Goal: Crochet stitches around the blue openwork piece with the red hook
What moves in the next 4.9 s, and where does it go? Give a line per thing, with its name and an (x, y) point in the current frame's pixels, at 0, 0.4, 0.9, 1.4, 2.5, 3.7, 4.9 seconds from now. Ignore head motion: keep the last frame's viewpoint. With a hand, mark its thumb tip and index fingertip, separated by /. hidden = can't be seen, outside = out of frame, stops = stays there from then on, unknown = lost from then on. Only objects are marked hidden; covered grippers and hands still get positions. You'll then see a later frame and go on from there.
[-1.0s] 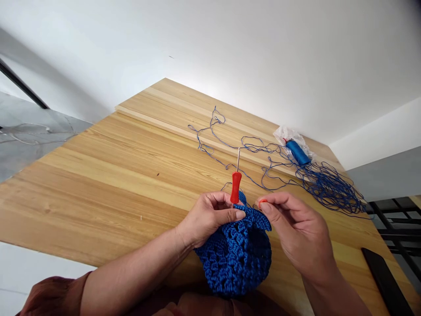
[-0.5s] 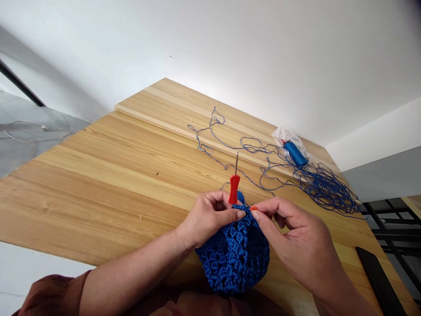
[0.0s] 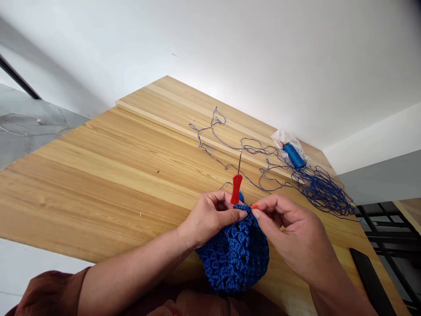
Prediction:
red-handled crochet hook: (236, 189) (235, 188) (236, 190) (240, 195) (244, 201) (243, 209) (241, 199)
left hand: (251, 216)/(240, 210) (251, 216)/(238, 211) (253, 220)/(240, 212) (252, 216)/(240, 213) (246, 217)/(235, 219) (243, 214)/(238, 216) (252, 215)/(238, 211)
right hand: (253, 210)/(253, 212) (255, 212)/(253, 215) (255, 214)/(253, 217) (251, 213)/(252, 217) (250, 217)/(252, 220) (245, 210)/(248, 214) (241, 197)/(247, 202)

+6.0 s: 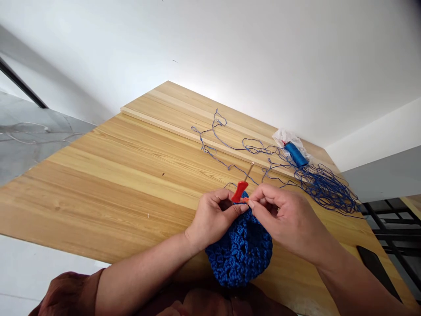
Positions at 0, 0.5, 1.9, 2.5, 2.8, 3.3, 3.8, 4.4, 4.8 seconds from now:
red-handled crochet hook: (239, 191) (237, 184) (246, 200) (244, 193) (244, 194) (250, 206) (256, 216) (246, 195) (242, 187)
left hand: (252, 206)/(245, 209) (250, 201)/(247, 201) (248, 206)/(245, 206) (251, 207)/(244, 205) (253, 208)/(246, 206) (245, 207)/(245, 210) (238, 210)/(245, 214) (250, 207)/(244, 208) (252, 206)/(245, 203)
right hand: (252, 203)/(254, 211) (255, 202)/(250, 207) (249, 202)/(249, 207) (250, 199)/(250, 206) (251, 199)/(250, 205) (248, 202)/(250, 210) (247, 207)/(245, 213) (251, 207)/(249, 206) (252, 207)/(249, 210)

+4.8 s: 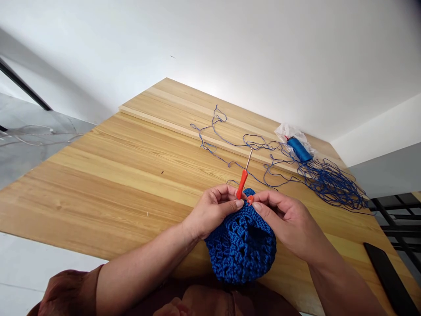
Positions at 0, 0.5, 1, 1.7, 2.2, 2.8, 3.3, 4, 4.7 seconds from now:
blue openwork crochet piece: (241, 244) (241, 248) (241, 249) (242, 250) (241, 250) (240, 253) (240, 251) (242, 251) (244, 253)
red-handled crochet hook: (241, 184) (248, 189) (249, 187) (245, 188) (249, 190) (250, 192) (243, 187) (243, 186) (247, 184)
small orange stitch marker: (251, 199) (252, 202) (257, 204) (255, 206) (255, 206) (258, 209) (254, 202) stops
left hand: (252, 204)/(245, 201) (254, 215)/(244, 204) (251, 212)/(245, 203) (252, 212)/(243, 206) (254, 215)/(247, 209) (257, 219)/(249, 211) (253, 214)/(249, 204) stops
right hand: (252, 204)/(249, 208) (253, 203)/(256, 217) (254, 208)/(260, 217) (255, 212)/(259, 219) (255, 211)/(261, 218) (251, 214)/(257, 220) (263, 216)/(257, 217) (262, 216)/(258, 222) (261, 221)/(255, 219)

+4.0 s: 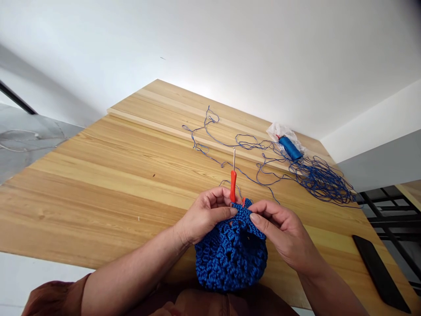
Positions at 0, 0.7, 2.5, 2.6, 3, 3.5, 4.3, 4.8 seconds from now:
blue openwork crochet piece: (232, 251) (234, 253) (251, 307) (250, 298) (244, 291) (259, 276) (235, 265) (247, 277)
red-handled crochet hook: (233, 186) (236, 184) outside outside outside outside outside (333, 307)
small orange stitch marker: (243, 202) (245, 202) outside outside hidden hidden hidden hidden
blue yarn strand: (257, 182) (257, 182) (316, 243) (311, 245) (284, 212) stops
left hand: (242, 213)/(238, 204) (245, 212)/(238, 204) outside outside outside outside (296, 310)/(292, 270) (296, 300)/(269, 281)
right hand: (251, 215)/(249, 221) (251, 220)/(246, 218) (366, 236)/(369, 230) (347, 246)/(341, 232) outside/(318, 309) outside (297, 297)/(302, 299) (305, 286)/(302, 283)

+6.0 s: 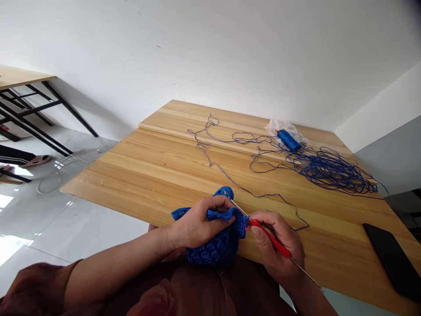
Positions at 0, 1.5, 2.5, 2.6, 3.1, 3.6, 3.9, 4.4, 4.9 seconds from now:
blue openwork crochet piece: (214, 235) (210, 243) (210, 237) (210, 236) (213, 232) stops
red-handled crochet hook: (271, 239) (275, 259) (275, 242) (275, 241) (276, 235) (273, 234) (276, 234) (276, 237) (280, 245)
small orange stitch marker: hidden (239, 232) (240, 222) (240, 220) (240, 217) (239, 215) (239, 217) stops
left hand: (237, 219)/(237, 218) (236, 221)/(232, 217) (232, 214)/(229, 211) (232, 212)/(230, 211) (228, 203)/(228, 209) (225, 204)/(226, 209) (227, 206)/(229, 208) stops
right hand: (253, 228)/(251, 221) (250, 230)/(244, 225) (249, 218)/(240, 214) (249, 218)/(240, 213) (249, 215)/(240, 211) (247, 213)/(237, 209) (249, 214)/(238, 212) (249, 220)/(239, 213) (247, 223)/(236, 215)

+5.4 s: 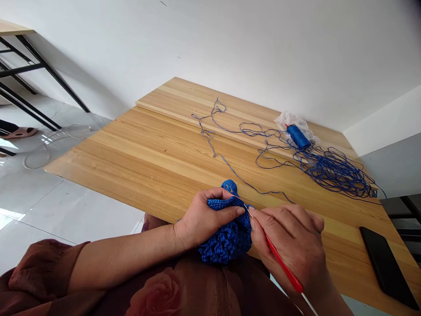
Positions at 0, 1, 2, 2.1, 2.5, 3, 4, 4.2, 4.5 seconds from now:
blue openwork crochet piece: (226, 235) (226, 235) (227, 233) (228, 233) (227, 231) (224, 222) (223, 237) stops
red-handled crochet hook: (280, 261) (268, 257) (273, 259) (271, 263) (273, 250) (275, 272) (292, 256) (280, 259) (274, 260)
small orange stitch marker: hidden hidden hidden hidden hidden (245, 221) (245, 234) (249, 223) hidden
blue yarn strand: (276, 192) (264, 193) (258, 199) (256, 199) (252, 207) (246, 208) (248, 215) (250, 207) (252, 205)
left hand: (247, 208)/(238, 207) (251, 217)/(244, 210) (250, 216)/(242, 212) (251, 216)/(243, 213) (246, 209)/(238, 208) (243, 206)/(241, 208) (250, 219)/(245, 214) (252, 211)/(243, 208) (252, 214)/(240, 208)
right hand: (255, 221)/(249, 214) (238, 222)/(243, 205) (243, 227)/(262, 199) (241, 230)/(259, 199) (249, 222)/(252, 212) (253, 231)/(246, 215) (254, 233)/(247, 232) (255, 224)/(249, 216) (256, 223)/(247, 214)

